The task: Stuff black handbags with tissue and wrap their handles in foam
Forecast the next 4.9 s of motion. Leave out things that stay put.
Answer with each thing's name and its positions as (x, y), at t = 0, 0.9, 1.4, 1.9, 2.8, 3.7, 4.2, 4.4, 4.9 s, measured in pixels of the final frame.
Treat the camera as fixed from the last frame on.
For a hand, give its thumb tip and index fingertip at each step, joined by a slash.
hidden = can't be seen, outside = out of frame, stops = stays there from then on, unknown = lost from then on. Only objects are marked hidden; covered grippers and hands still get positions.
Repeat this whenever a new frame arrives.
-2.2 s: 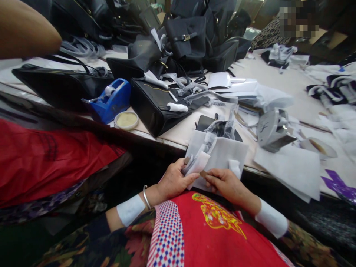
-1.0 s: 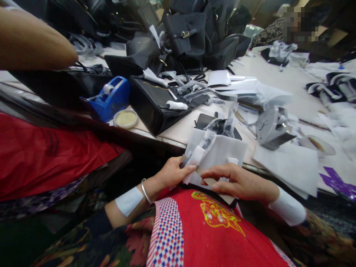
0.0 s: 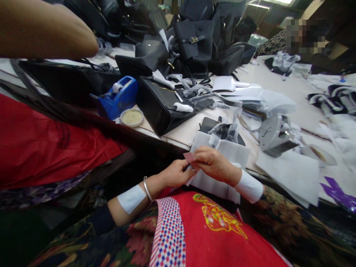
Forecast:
black bag strap in a translucent sleeve: (210, 143) (198, 170) (195, 168) (196, 173) (197, 168) (198, 168) (203, 153) (204, 154) (213, 143)
left hand: (199, 171)/(196, 175) (197, 171)/(195, 172) (198, 168)/(196, 176) (198, 171)/(194, 175) (199, 172)/(193, 174) (198, 172)/(201, 167) (197, 169)/(196, 170) (197, 171)/(195, 172) (200, 173)/(199, 172)
right hand: (191, 163)/(190, 168) (186, 153)/(184, 159) (194, 152)/(188, 160) (192, 162)/(187, 164) (185, 154)/(187, 157) (185, 162)/(188, 164) (214, 185)/(202, 181) (211, 181)/(202, 182) (193, 164)/(191, 168)

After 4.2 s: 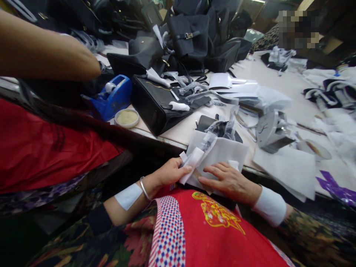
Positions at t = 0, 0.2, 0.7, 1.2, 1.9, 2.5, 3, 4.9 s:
black bag strap in a translucent sleeve: (200, 152) (201, 154) (210, 141) (208, 141) (209, 140) (208, 142) (207, 148) (206, 154)
left hand: (195, 169)/(193, 170) (195, 170)/(192, 171) (198, 173)/(197, 172) (198, 170)/(196, 173) (196, 171)/(193, 178) (194, 171)/(193, 176) (199, 173)/(199, 174) (204, 169)/(199, 168)
right hand: (212, 184)/(199, 181) (209, 181)/(199, 182) (190, 164)/(189, 168) (191, 163)/(190, 167) (192, 165)/(190, 166) (184, 170)/(188, 170) (199, 174)/(192, 172) unknown

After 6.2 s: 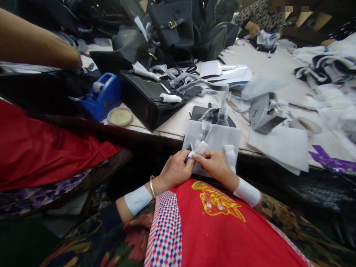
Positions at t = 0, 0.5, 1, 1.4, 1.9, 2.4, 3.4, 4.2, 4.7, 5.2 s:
black bag strap in a translucent sleeve: (201, 142) (200, 142) (197, 141) (199, 141) (197, 139) (200, 145) (202, 153) stops
black bag strap in a translucent sleeve: (224, 109) (224, 109) (224, 109) (224, 109) (224, 109) (224, 109) (219, 103) (244, 129) (271, 59) outside
left hand: (194, 159)/(195, 157) (196, 157)/(196, 156) (192, 155)/(193, 155) (194, 156)/(195, 156) (190, 159)/(189, 152) (189, 155)/(191, 140) (222, 93)/(217, 97) (243, 148)/(244, 149) outside unknown
right hand: (194, 155)/(201, 165) (198, 162)/(192, 159) (193, 155)/(193, 160) (194, 157)/(189, 160) (206, 156)/(199, 150) (197, 158)/(200, 158) (238, 134)/(230, 133) (245, 109)/(245, 112) (291, 101)/(283, 96) (304, 66)/(299, 71)

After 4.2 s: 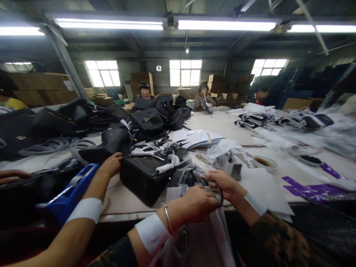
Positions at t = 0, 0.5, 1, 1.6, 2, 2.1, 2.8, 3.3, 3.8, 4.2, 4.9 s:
black bag strap in a translucent sleeve: (214, 188) (197, 147) (184, 127) (170, 122) (184, 161) (187, 168) (207, 182) (203, 171) (194, 179) (187, 177) (190, 178)
left hand: (217, 215)/(218, 216) (170, 118)/(181, 117) (160, 126)/(170, 119) (156, 145)/(144, 127) (179, 181)/(181, 173) (194, 188)/(193, 166) (202, 181)/(213, 191) (212, 188)/(206, 195) (207, 148)/(205, 144) (198, 139)/(199, 136) (186, 136)/(187, 134)
right hand: (203, 174)/(206, 175) (220, 169)/(215, 165) (217, 144)/(217, 146) (203, 153)/(202, 149) (206, 139)/(207, 140) (209, 138)/(209, 137) (206, 147)/(210, 139) (207, 146)/(210, 139) (200, 162)/(198, 157) (200, 187)/(199, 187) (191, 213)/(190, 214)

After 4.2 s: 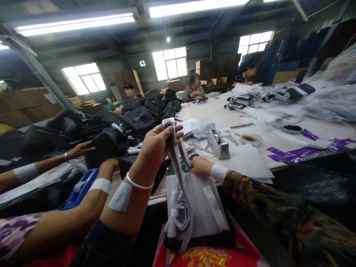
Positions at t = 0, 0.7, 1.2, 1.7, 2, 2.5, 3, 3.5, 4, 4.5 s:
black bag strap in a translucent sleeve: (177, 163) (178, 163) (182, 164) (174, 158) (174, 156) (180, 159) (184, 167) (191, 157) (185, 160) (189, 163)
left hand: (174, 128)/(176, 124) (169, 127)/(169, 124) (183, 153)/(186, 156) (173, 150)/(175, 151) (174, 152)/(177, 152) (176, 147)/(180, 151) (166, 123)/(165, 122) (167, 141)/(185, 142) (184, 165)/(185, 167) (188, 175)/(191, 183)
right hand: (192, 170)/(192, 171) (180, 191)/(181, 192) (183, 181)/(183, 185) (183, 173)/(183, 183) (182, 168)/(182, 178) (188, 173)/(195, 182) (206, 213)/(214, 226) (203, 189)/(210, 204) (193, 175)/(192, 175) (195, 178)/(198, 183)

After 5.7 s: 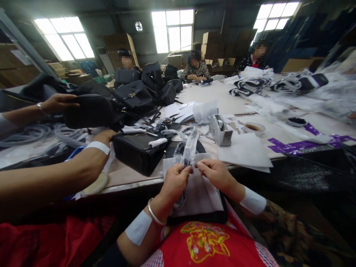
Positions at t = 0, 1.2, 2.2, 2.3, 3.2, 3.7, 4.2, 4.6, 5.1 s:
black bag strap in a translucent sleeve: (190, 150) (190, 153) (196, 150) (195, 147) (179, 151) (184, 153) (176, 156) (172, 160) (175, 157)
left hand: (192, 167)/(191, 174) (191, 170)/(192, 178) (193, 177)/(194, 183) (195, 180)/(197, 186) (190, 177)/(189, 184) (196, 183)/(197, 190) (189, 177)/(189, 189) (190, 175)/(191, 187) (191, 177)/(190, 185)
right hand: (196, 164)/(198, 172) (193, 169)/(195, 173) (195, 184)/(197, 188) (200, 175)/(201, 184) (193, 183)/(193, 188) (191, 178)/(194, 186) (194, 178)/(197, 186) (195, 180)/(192, 185) (196, 185)/(196, 190)

